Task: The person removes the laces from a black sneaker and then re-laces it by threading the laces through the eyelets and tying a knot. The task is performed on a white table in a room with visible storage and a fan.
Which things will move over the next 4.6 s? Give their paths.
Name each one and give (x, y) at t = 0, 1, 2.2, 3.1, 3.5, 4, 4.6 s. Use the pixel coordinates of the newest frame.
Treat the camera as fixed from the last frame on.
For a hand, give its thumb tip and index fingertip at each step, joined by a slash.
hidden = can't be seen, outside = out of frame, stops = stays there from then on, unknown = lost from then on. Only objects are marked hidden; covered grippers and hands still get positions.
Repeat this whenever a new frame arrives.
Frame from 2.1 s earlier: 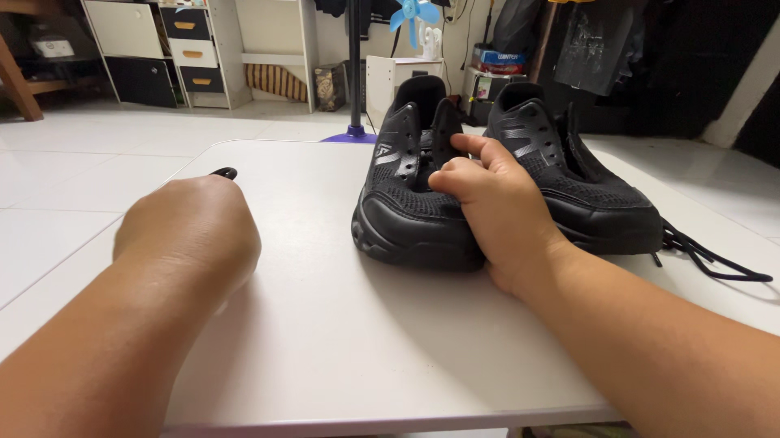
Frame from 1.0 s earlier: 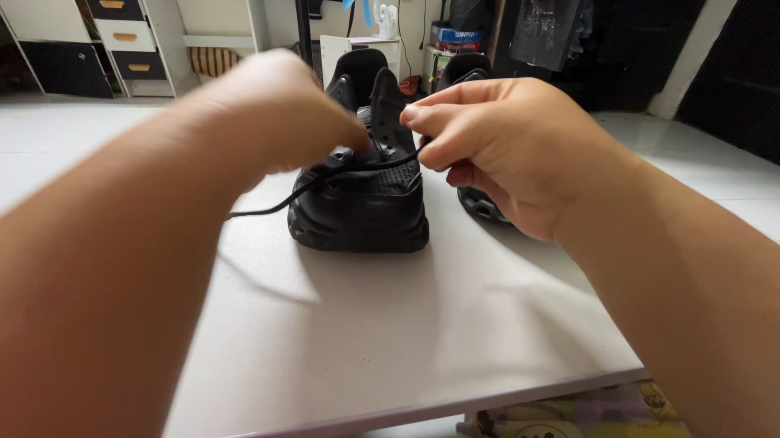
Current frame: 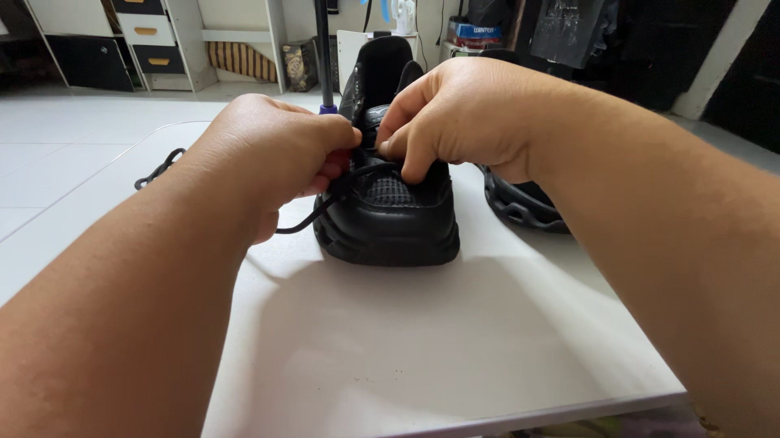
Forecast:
black shoelace: (323, 204) (329, 200) (350, 168) (259, 210) (296, 233) (292, 228) (280, 227)
left hand: (353, 137)/(345, 158) (359, 151)/(352, 152) (353, 147)/(343, 136) (269, 142)/(265, 152) (349, 153)/(339, 161) (355, 155)/(346, 152) (316, 142)/(310, 136)
right hand: (399, 174)/(377, 150) (407, 171)/(386, 149) (422, 168)/(390, 142) (422, 173)/(392, 145) (421, 177)/(391, 150) (420, 172)/(390, 148) (418, 168)/(392, 144)

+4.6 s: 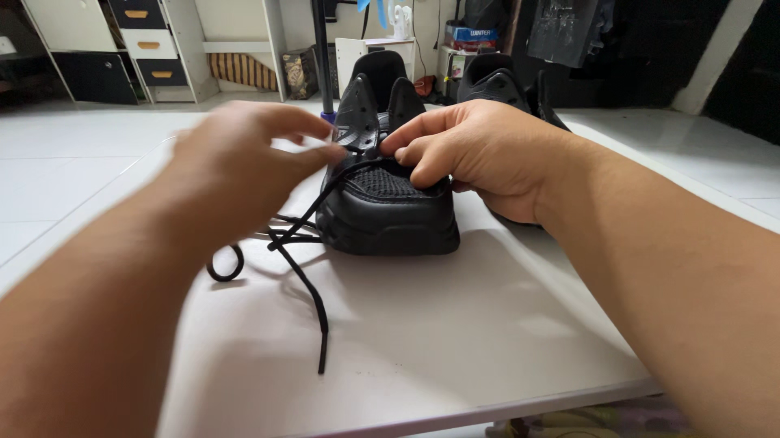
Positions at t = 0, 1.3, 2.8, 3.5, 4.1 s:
black sneaker: (384, 173) (384, 172) (382, 169) (383, 167) (370, 162)
black shoelace: (280, 237) (279, 214) (315, 183) (259, 193) (228, 231)
left hand: (314, 153)/(308, 147) (341, 154)/(315, 158) (369, 323)/(380, 289) (349, 297)/(351, 288) (334, 120)/(315, 130)
right hand: (413, 176)/(388, 153) (409, 176)/(385, 151) (409, 174)/(383, 151) (411, 177)/(387, 152) (418, 160)/(394, 127)

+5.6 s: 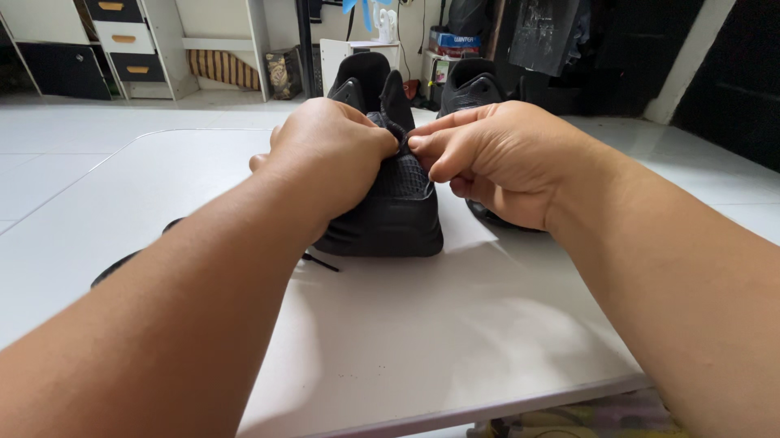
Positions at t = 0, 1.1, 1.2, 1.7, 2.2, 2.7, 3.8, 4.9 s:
black sneaker: (390, 176) (342, 169) (285, 168) (150, 221) (141, 223) (145, 221) (154, 218) (164, 212)
black shoelace: (314, 260) (281, 268) (212, 294) outside (28, 251) (184, 168) (181, 139) (243, 134)
left hand: (392, 146)/(379, 145) (344, 108)/(348, 132) (271, 93)/(292, 123) (146, 172)/(145, 206) (118, 181)/(133, 213) (124, 182)/(137, 207) (140, 166)/(154, 187) (149, 161)/(157, 181)
right hand: (427, 173)/(411, 135) (372, 150)/(355, 123) (316, 139)/(299, 114) (170, 212)/(157, 185) (139, 186)/(146, 177) (179, 171)/(195, 156) (166, 193)/(159, 167) (171, 159)/(182, 161)

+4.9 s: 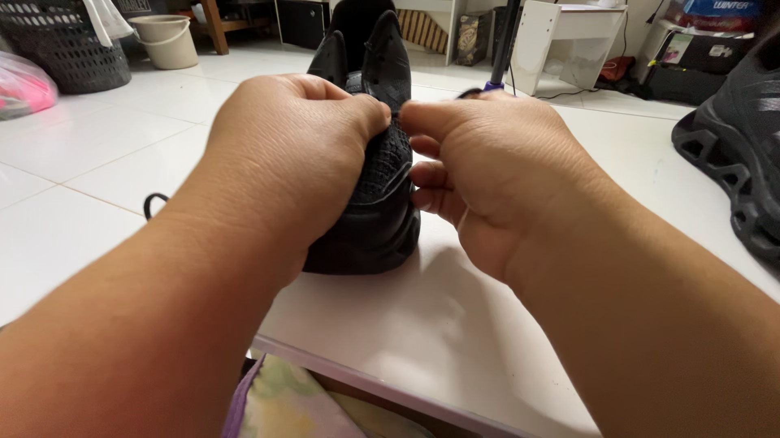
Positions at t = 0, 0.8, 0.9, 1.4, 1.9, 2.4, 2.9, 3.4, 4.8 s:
black sneaker: (380, 158) (436, 190) (443, 192) (482, 180) (541, 210) (561, 243) (568, 236) stops
black shoelace: (469, 94) (532, 94) (520, 101) (582, 143) (664, 215) (683, 234) (716, 228) (712, 215) (748, 230)
left hand: (385, 108)/(381, 127) (445, 134)/(432, 160) (448, 133)/(432, 165) (497, 132)/(498, 151) (612, 288)/(595, 272) (652, 283)/(631, 262) (660, 284)/(636, 260) (664, 286)/(634, 259) (681, 282)/(644, 249)
right hand: (400, 109)/(403, 113) (465, 124)/(452, 125) (469, 141)/(458, 130) (535, 153)/(529, 165) (685, 204)/(614, 224) (675, 257)/(614, 271) (731, 259)/(679, 244) (775, 289)/(748, 244) (770, 299)/(746, 256)

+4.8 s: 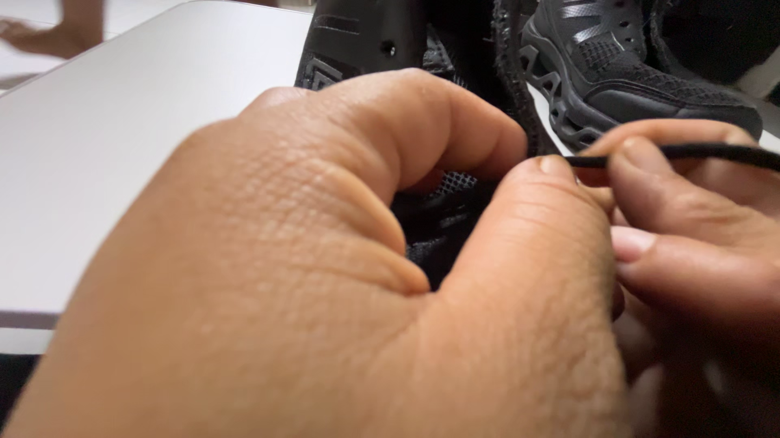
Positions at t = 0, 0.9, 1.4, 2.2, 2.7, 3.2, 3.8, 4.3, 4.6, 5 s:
black sneaker: (448, 195) (599, 207) (379, 146) (382, 130) (382, 130) (382, 130) (382, 130) (382, 130) (382, 130) (391, 133)
black shoelace: (591, 162) outside (505, 89) (351, 124) (356, 124) (354, 122) (344, 102) (353, 85) (365, 88) (376, 78)
left hand: (556, 227)/(518, 196) (542, 170)/(514, 181) (358, 67)/(378, 94) (304, 70)/(312, 122) (282, 77)/(297, 110) (321, 141)/(284, 56) (263, 57)/(236, 20) (239, 3)/(223, 23) outside (384, 112)/(402, 62)
right hand: (611, 221)/(589, 185) (716, 183)/(669, 171) (562, 105)/(565, 101) (489, 108)/(467, 89) (526, 95)/(504, 80) (570, 64)/(548, 83) (564, 66)/(561, 87) (587, 64)/(592, 85) (538, 85)/(532, 70) (448, 155)/(465, 86)

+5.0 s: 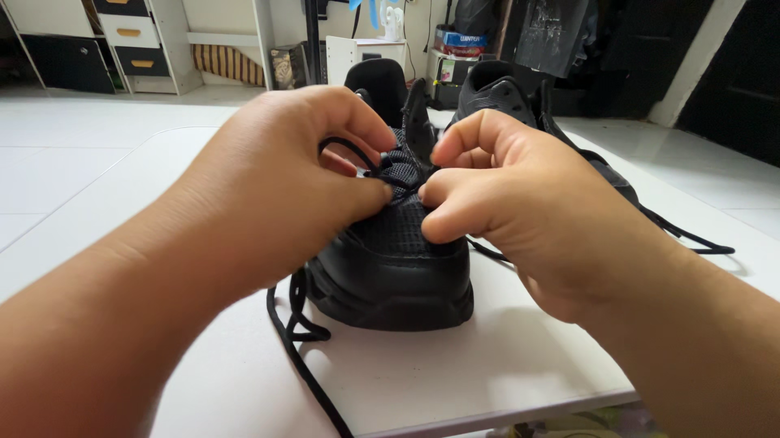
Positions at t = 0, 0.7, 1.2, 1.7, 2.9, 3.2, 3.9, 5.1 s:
black sneaker: (390, 209) (382, 207) (382, 216) (380, 204) (388, 207) (385, 211) (374, 209) (418, 207)
black shoelace: (372, 170) (368, 165) (379, 164) (423, 170) (459, 202) (461, 243) (423, 202) (460, 189)
left hand: (381, 193)/(389, 157) (355, 135)/(366, 120) (363, 174)/(367, 125) (382, 173)/(392, 127) (362, 143)/(357, 148) (395, 211)/(385, 202) (373, 204)/(336, 213) (412, 206)/(401, 200)
right hand: (432, 218)/(437, 167) (396, 227)/(397, 176) (387, 207)/(388, 183) (516, 181)/(509, 152) (625, 108)/(575, 125) (553, 135)/(488, 180) (437, 169)/(423, 149) (509, 137)/(495, 136)

